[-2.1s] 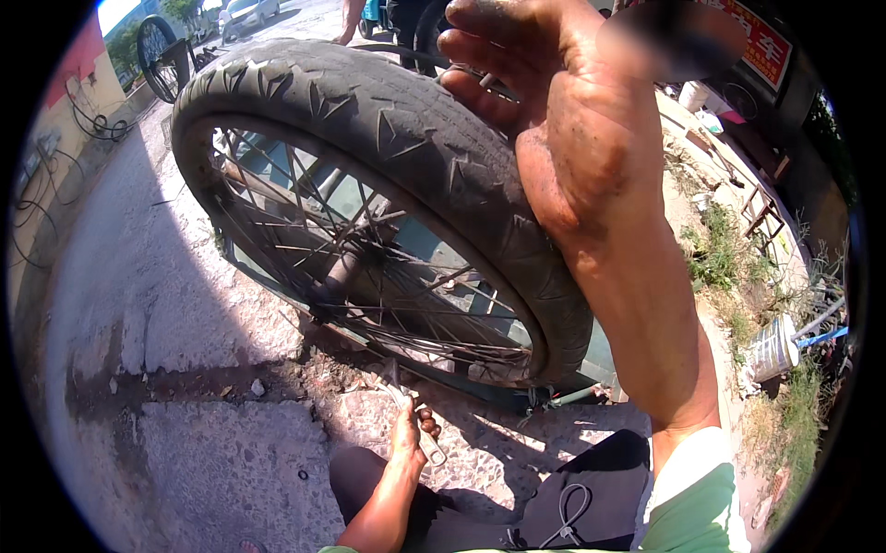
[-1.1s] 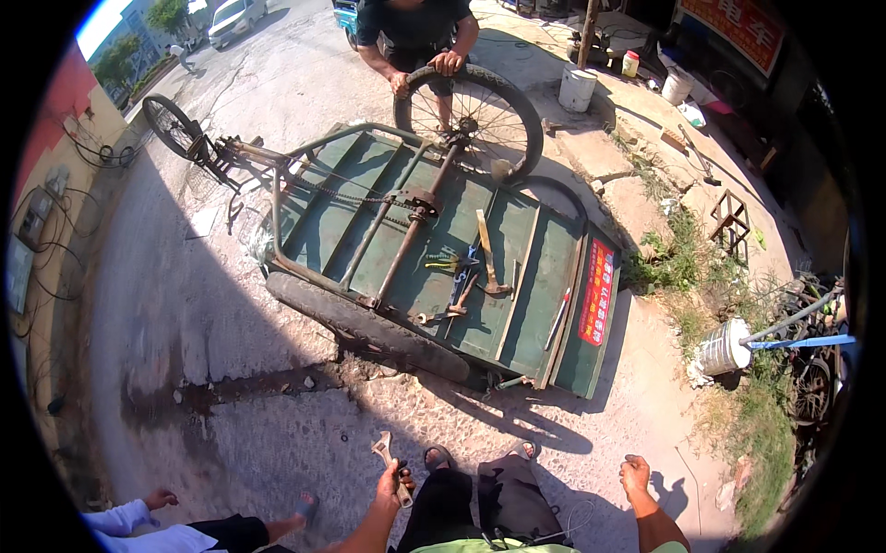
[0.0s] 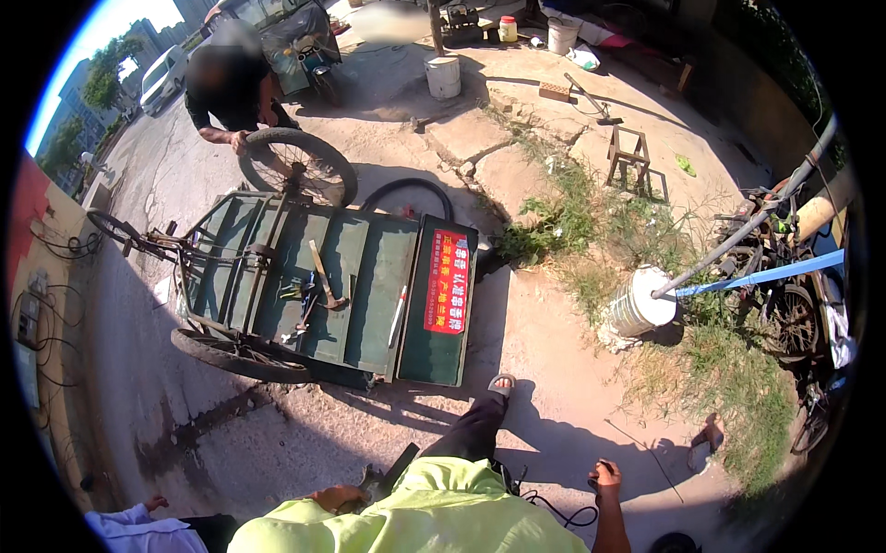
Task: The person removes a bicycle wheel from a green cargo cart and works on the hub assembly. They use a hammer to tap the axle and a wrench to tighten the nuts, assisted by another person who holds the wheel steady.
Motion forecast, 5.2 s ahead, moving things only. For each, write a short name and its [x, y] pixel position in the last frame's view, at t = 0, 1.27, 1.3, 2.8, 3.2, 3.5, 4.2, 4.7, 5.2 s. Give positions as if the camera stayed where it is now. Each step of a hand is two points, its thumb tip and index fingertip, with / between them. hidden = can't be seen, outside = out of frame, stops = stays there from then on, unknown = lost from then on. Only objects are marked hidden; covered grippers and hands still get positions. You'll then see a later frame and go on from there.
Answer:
adjustable wrench: [368, 484] [463, 358] [467, 354] [445, 144] [401, 121] [371, 112] [321, 117] [294, 150] [294, 163]
left hand: [366, 495]/[364, 499] [474, 362]/[476, 372] [477, 356]/[479, 365] [446, 138]/[452, 140] [400, 117]/[406, 116] [365, 111]/[369, 113] [314, 118]/[318, 121] [296, 158]/[293, 159] [296, 172]/[295, 171]
right hand: [598, 466]/[600, 461] [629, 265]/[628, 265] [627, 251]/[625, 252] [321, 58]/[316, 61] [264, 83]/[257, 87] [251, 132]/[247, 138] [253, 158]/[250, 167] [267, 147]/[264, 159] [275, 140]/[275, 150]

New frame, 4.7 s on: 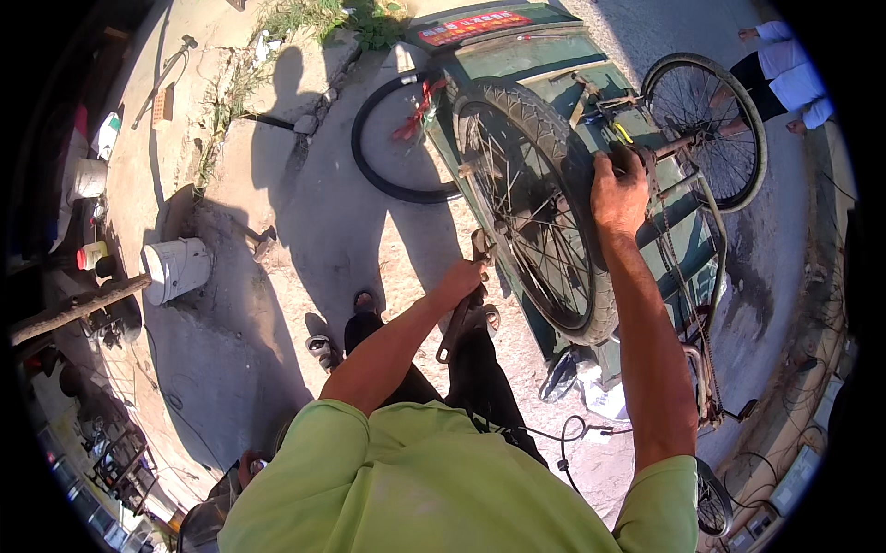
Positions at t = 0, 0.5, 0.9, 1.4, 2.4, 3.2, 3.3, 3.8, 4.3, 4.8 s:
adjustable wrench: [465, 293] [481, 282] [493, 288] [500, 292] [505, 288] [510, 288] [511, 288] [501, 266] [495, 252] [512, 276]
left hand: [483, 262]/[483, 277] [496, 257]/[493, 265] [500, 267]/[496, 265] [504, 257]/[500, 268] [504, 263]/[501, 269] [509, 259]/[504, 263] [509, 259]/[504, 263] [512, 286]/[506, 290] [504, 279]/[495, 277] [520, 284]/[517, 288]
right hand: [601, 155]/[614, 149] [579, 140]/[589, 128] [580, 146]/[589, 132] [583, 154]/[592, 139] [586, 154]/[593, 138] [584, 160]/[592, 143] [585, 161]/[592, 142] [574, 170]/[585, 147] [578, 175]/[595, 149] [609, 184]/[617, 178]

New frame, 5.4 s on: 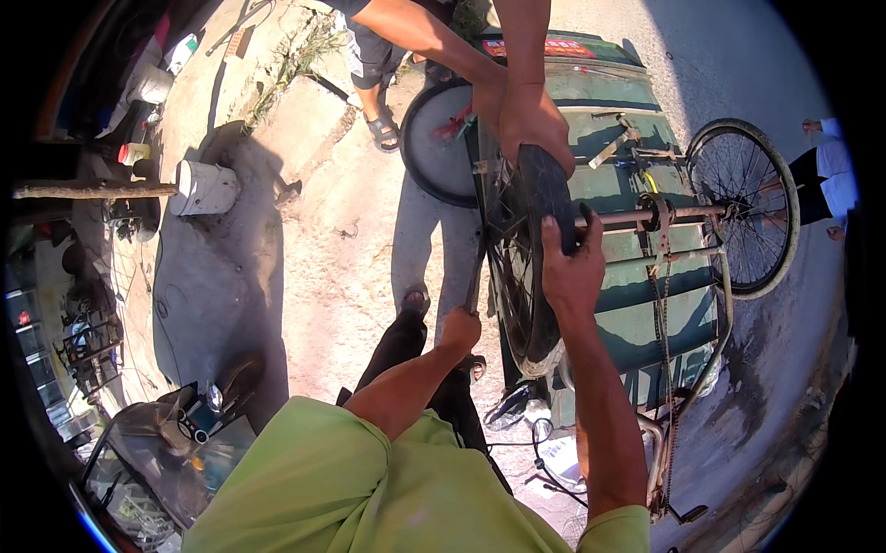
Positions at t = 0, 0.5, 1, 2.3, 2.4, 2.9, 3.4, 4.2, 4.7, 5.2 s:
adjustable wrench: [476, 276] [477, 272] [492, 287] [468, 279] [468, 279] [480, 282] [485, 286] [488, 282] [485, 270] [486, 268]
left hand: [475, 313]/[467, 316] [478, 319]/[473, 322] [505, 311]/[499, 312] [489, 320]/[483, 325] [488, 319]/[482, 324] [497, 317]/[491, 323] [502, 323]/[495, 320] [514, 292]/[512, 299] [498, 274]/[512, 288] [499, 272]/[506, 286]
right hand: [548, 219]/[582, 208] [545, 249]/[581, 224] [561, 229]/[606, 218] [566, 228]/[603, 220] [567, 228]/[603, 219] [567, 232]/[601, 223] [578, 241]/[602, 230] [582, 237]/[604, 226] [573, 235]/[597, 225] [572, 238]/[598, 227]

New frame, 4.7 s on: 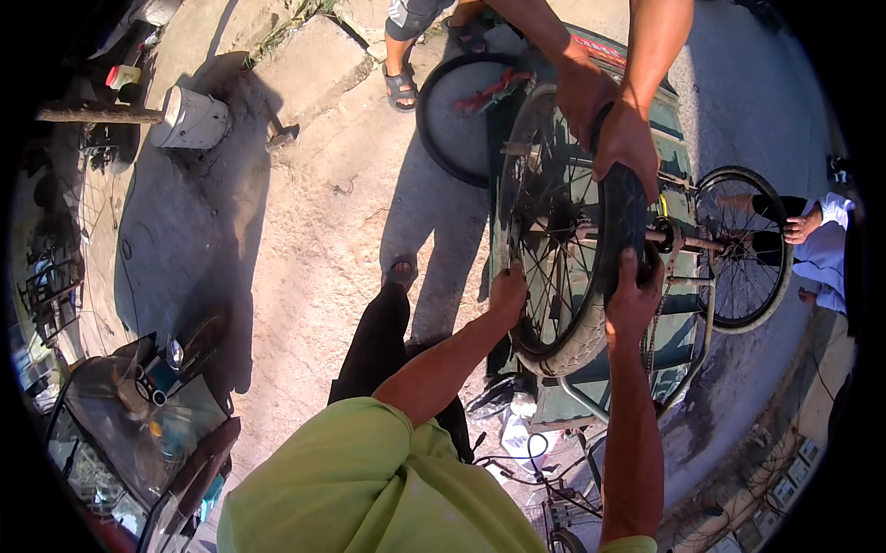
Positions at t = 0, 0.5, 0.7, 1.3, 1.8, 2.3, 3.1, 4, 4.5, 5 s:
adjustable wrench: [514, 260] [514, 257] [512, 256] [514, 255] [513, 253] [513, 252] [514, 254] [521, 281] stops
left hand: [515, 264]/[524, 280] [515, 262]/[517, 276] [514, 264]/[518, 278] [514, 262]/[518, 276] [514, 261]/[516, 274] [518, 260]/[520, 274] [520, 264]/[522, 274] [424, 260]/[420, 265] [314, 194]/[308, 192] [283, 155]/[278, 141]
right hand: [629, 250]/[643, 243] [628, 253]/[643, 245] [627, 259]/[644, 250] [628, 256]/[643, 248] [627, 258]/[645, 249] [628, 270]/[641, 260] [638, 263]/[648, 255] [648, 259]/[650, 251] unknown

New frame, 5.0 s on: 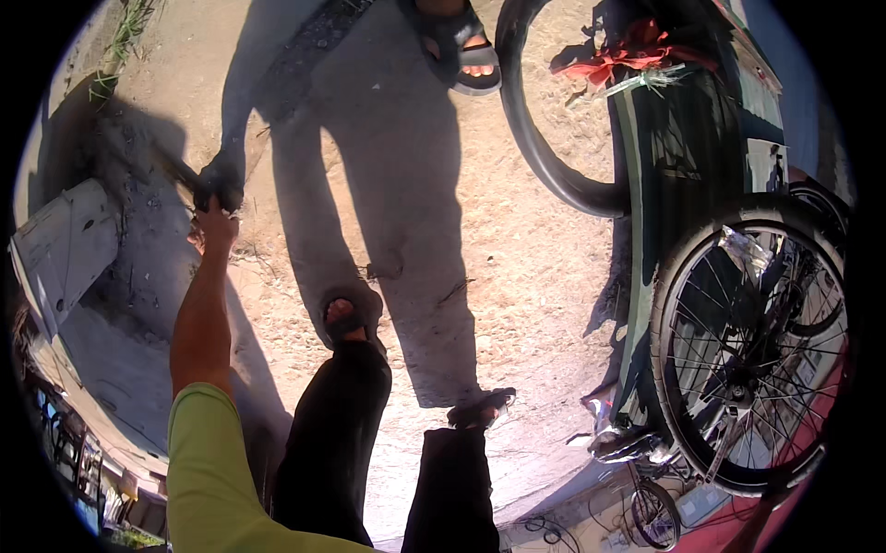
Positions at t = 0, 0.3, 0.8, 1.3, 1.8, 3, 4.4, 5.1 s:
short sledgehammer with wooden handle: [205, 191] [205, 239] [222, 239] [290, 318] [675, 548] hidden [705, 478] [694, 455]
left hand: [232, 221]/[212, 197] [222, 228]/[212, 212] [208, 237]/[201, 225] [284, 309]/[283, 298] [650, 513]/[641, 508] [756, 528]/[753, 529] [690, 465]/[688, 454] [670, 450]/[672, 439]
right hand: [797, 458]/[802, 450] [786, 480]/[787, 465] unknown

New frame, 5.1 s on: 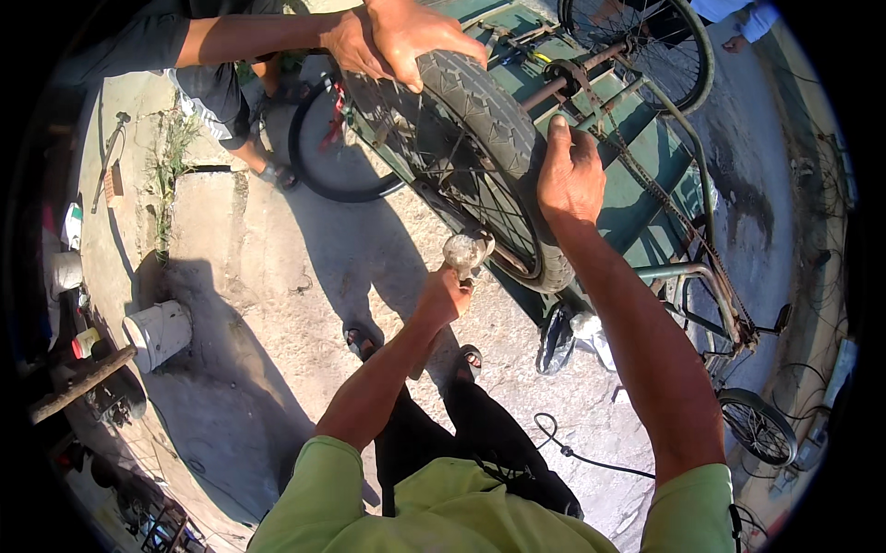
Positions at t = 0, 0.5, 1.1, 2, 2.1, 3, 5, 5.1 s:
adjustable wrench: [480, 235] [480, 235] [480, 235] [396, 201] [400, 203] [312, 290] stops
short sledgehammer with wooden handle: [460, 268] [380, 331] [266, 343] [273, 333] stops
left hand: [462, 285]/[455, 275] [390, 336]/[382, 338] [258, 358]/[255, 349] [446, 224]/[436, 189] [450, 223]/[435, 192] [414, 251]/[410, 242] [250, 361]/[252, 353] [261, 343]/[260, 328]
right hand: [558, 118]/[566, 137] [575, 127]/[578, 146] [590, 129]/[592, 136] [597, 164]/[596, 164] [599, 166]/[596, 168] [584, 148]/[587, 156] [580, 135]/[588, 152] [575, 130]/[584, 146]

